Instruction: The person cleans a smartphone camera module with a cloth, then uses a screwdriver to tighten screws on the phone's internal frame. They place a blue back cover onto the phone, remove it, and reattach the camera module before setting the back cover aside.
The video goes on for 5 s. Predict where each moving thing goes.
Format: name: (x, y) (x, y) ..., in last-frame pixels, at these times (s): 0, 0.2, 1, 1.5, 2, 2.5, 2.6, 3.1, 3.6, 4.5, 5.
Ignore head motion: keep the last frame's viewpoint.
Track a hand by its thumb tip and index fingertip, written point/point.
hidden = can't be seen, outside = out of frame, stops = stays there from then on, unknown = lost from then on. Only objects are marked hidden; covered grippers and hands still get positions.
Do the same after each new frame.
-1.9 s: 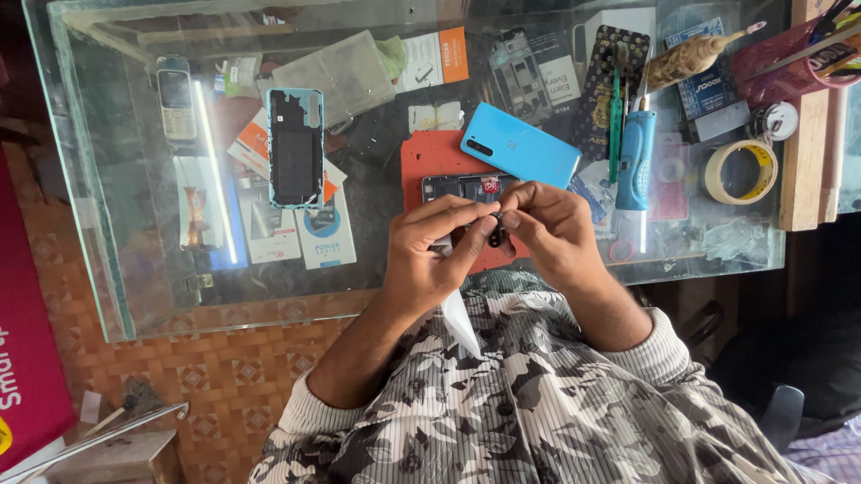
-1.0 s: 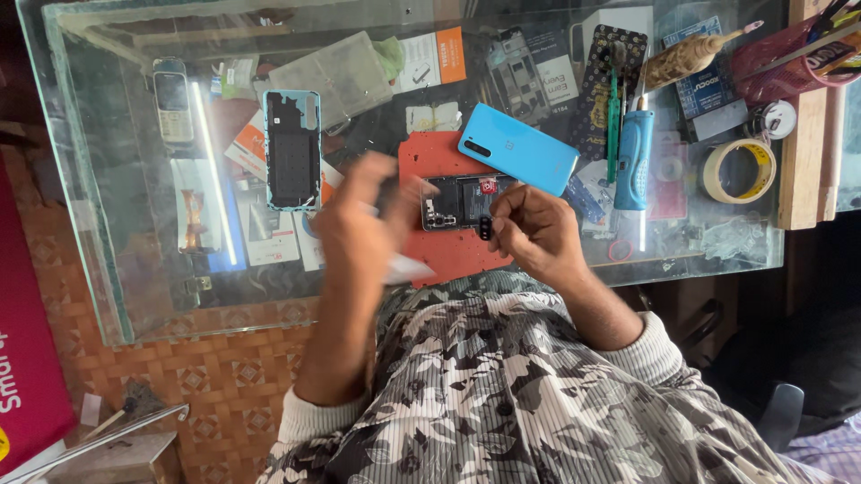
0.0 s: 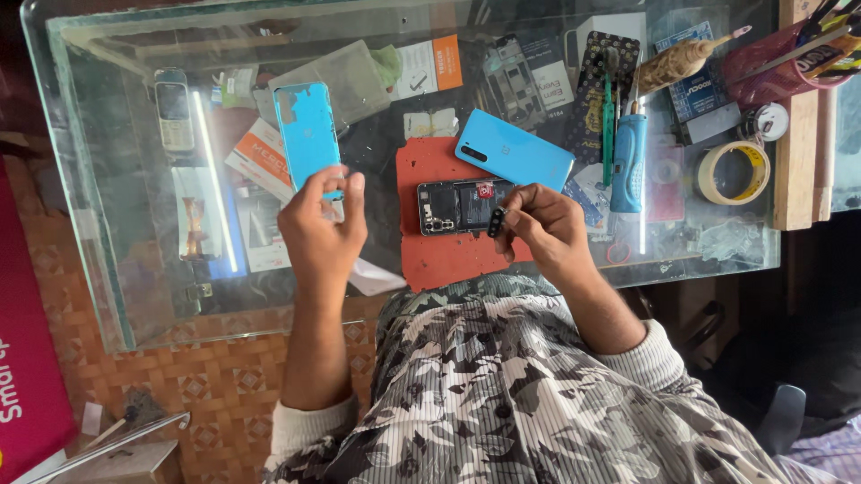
black camera lens module: (495, 223) (495, 224) (476, 232) (489, 238) (493, 238) (492, 230) (485, 228) (429, 227) (377, 227) (398, 218) (398, 218)
white cleaning cloth: (374, 277) (346, 261) (447, 314) (452, 326) (464, 320) (469, 312) (467, 310) (385, 284) (379, 314) (397, 303) (395, 303)
left hand: (357, 182)/(341, 178) (337, 171)/(275, 169) (475, 227)/(474, 229) (488, 239)/(487, 238) (496, 242)/(491, 232) (496, 239)/(490, 222) (493, 234)/(487, 226) (364, 193)/(349, 179) (382, 222)/(383, 206) (424, 211)/(407, 206) (421, 211)/(407, 207)
right hand: (513, 213)/(511, 218) (512, 212)/(510, 217) (488, 219)/(485, 230) (500, 229)/(498, 236) (502, 234)/(497, 223) (502, 227)/(500, 222) (501, 226)/(498, 225) (478, 223)/(475, 224) (462, 219)/(463, 218) (441, 221)/(435, 209) (441, 215)/(449, 212)

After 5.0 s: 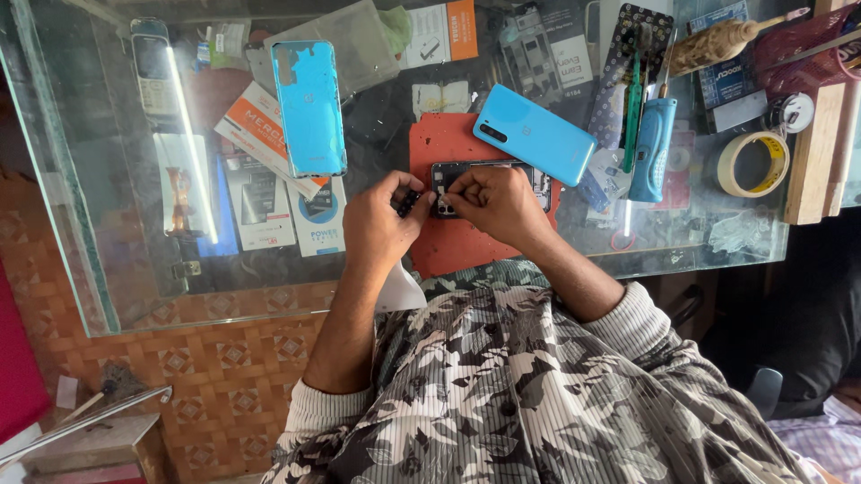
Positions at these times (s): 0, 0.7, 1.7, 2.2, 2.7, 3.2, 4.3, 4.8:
intact blue back cover: (535, 134) (535, 134) (535, 134) (535, 134) (535, 134) (534, 138) (491, 189) (490, 188)
black camera lens module: (406, 202) (405, 202) (445, 216) (468, 223) (390, 215) (321, 163) (315, 170) (315, 170)
white cleaning cloth: (400, 290) (400, 291) (405, 315) (410, 324) (377, 311) (257, 259) (325, 254) (326, 254)
left hand: (431, 196)/(416, 190) (430, 196)/(415, 191) (440, 228)/(433, 180) (460, 234)/(468, 238) (397, 210)/(397, 217) (325, 165)/(304, 160) (442, 224)/(433, 178) (441, 219)/(431, 192)
right hand: (450, 200)/(459, 197) (447, 200)/(458, 195) (474, 220)/(468, 194) (496, 209)/(476, 199) (525, 182)/(531, 159) (547, 178)/(563, 123) (515, 218)/(513, 183) (516, 218)/(510, 183)

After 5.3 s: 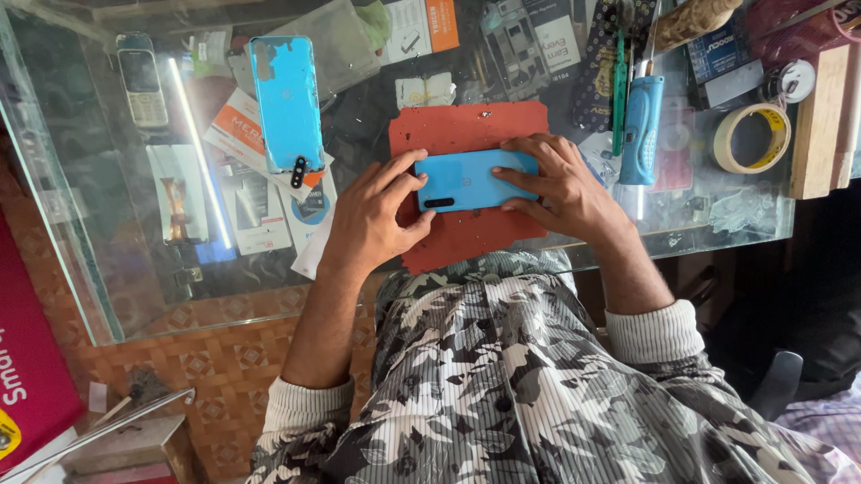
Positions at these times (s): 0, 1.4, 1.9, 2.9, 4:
intact blue back cover: (478, 180) (484, 183) (480, 182) (472, 187) (508, 227)
opened smartphone body: hidden hidden hidden (473, 204) (507, 221)
white cleaning cloth: (312, 250) (321, 244) (314, 235) (317, 224) hidden
left hand: (429, 215)/(416, 188) (446, 215)/(440, 176) (432, 224)/(435, 177) (426, 198)/(446, 179) (474, 253)/(480, 217)
right hand: (506, 211)/(495, 175) (532, 211)/(540, 171) (525, 213)/(539, 180) (518, 193)/(499, 177) (546, 214)/(550, 172)

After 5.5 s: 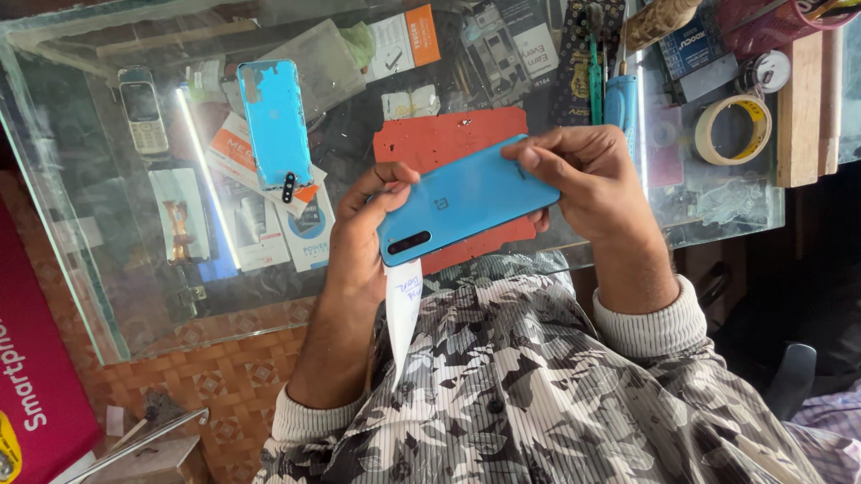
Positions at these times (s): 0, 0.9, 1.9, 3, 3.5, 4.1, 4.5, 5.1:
intact blue back cover: (468, 199) (479, 182) (475, 188) (494, 199) (465, 206) (499, 161) (492, 167) (484, 173)
opened smartphone body: (474, 231) hidden hidden (496, 179) (467, 206) (500, 161) (493, 167) (485, 173)
white cleaning cloth: (402, 309) (416, 326) (413, 339) (421, 275) (394, 284) (323, 184) (288, 183) (307, 196)
left hand: (403, 190)/(408, 179) (417, 272)/(406, 183) (425, 255)/(389, 145) (411, 222)/(422, 200) (401, 189)/(417, 184) (277, 173)/(272, 145) (391, 167)/(370, 136) (385, 156)/(363, 128)
right hand: (526, 154)/(511, 150) (557, 181)/(555, 127) (543, 185)/(538, 118) (556, 203)/(604, 161) (524, 206)/(523, 158) (535, 171)/(545, 141) (529, 176)/(537, 147) (524, 181)/(528, 152)

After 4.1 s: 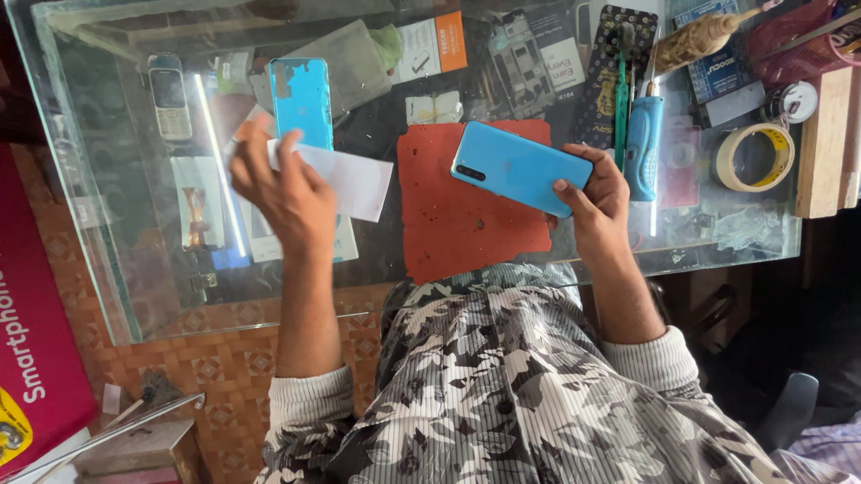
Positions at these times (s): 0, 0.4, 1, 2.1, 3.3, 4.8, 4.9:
intact blue back cover: (521, 169) (513, 175) (505, 181) (465, 184) (527, 133) (521, 128) (521, 128)
opened smartphone body: (521, 169) (513, 175) (505, 180) (465, 184) (459, 213) (481, 240) (480, 238)
white cleaning cloth: (344, 181) (311, 178) (329, 192) (359, 185) stops
left hand: (301, 168)/(300, 141) (413, 169)/(395, 137) (408, 158)/(389, 129) (381, 178)/(442, 129) (446, 189)/(454, 164) (478, 226)/(480, 185) (478, 237)/(478, 185)
right hand: (556, 182)/(567, 152) (549, 186)/(558, 158) (543, 191)/(549, 163) (489, 210)/(515, 171) (558, 148)/(571, 129) (482, 194)/(476, 182) (480, 199)/(474, 184)

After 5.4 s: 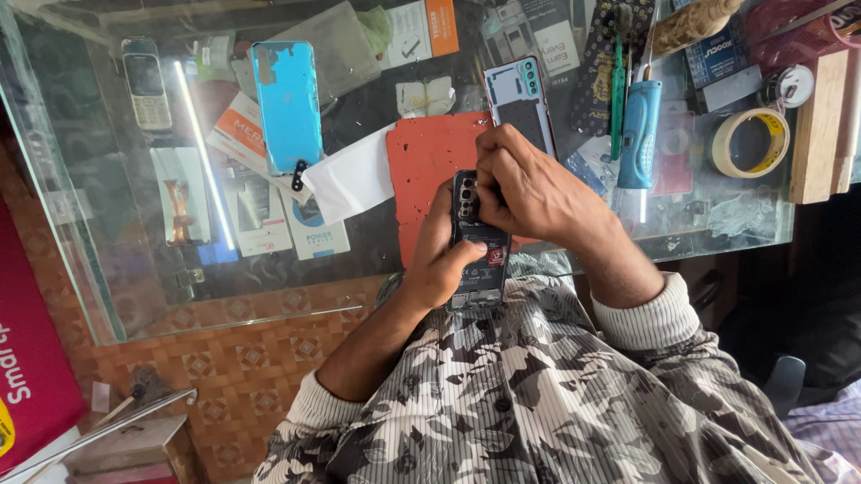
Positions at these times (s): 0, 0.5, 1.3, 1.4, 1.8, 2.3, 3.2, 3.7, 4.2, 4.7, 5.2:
opened smartphone body: (479, 238) (466, 221) (440, 184) (440, 184) (440, 184) (440, 184) (440, 184) (440, 184) (440, 184) (434, 215) (453, 197)
left hand: (477, 246)/(478, 182) (458, 207)/(455, 170) (486, 209)/(479, 196) (485, 210)/(483, 202) (472, 217)/(472, 219) (477, 225)/(477, 225) (479, 228)/(479, 224) (477, 223)/(479, 225) (448, 213)/(448, 215) (423, 187)/(406, 168) (452, 249)/(441, 229)
right hand: (483, 192)/(490, 173) (563, 137)/(553, 146) (497, 196)/(494, 205) (496, 197)/(497, 208) (492, 214)/(491, 228) (495, 221)/(499, 215) (500, 222)/(503, 224) (505, 219)/(499, 220) (461, 216)/(463, 207) (450, 195)/(450, 185) (482, 182)/(484, 170)

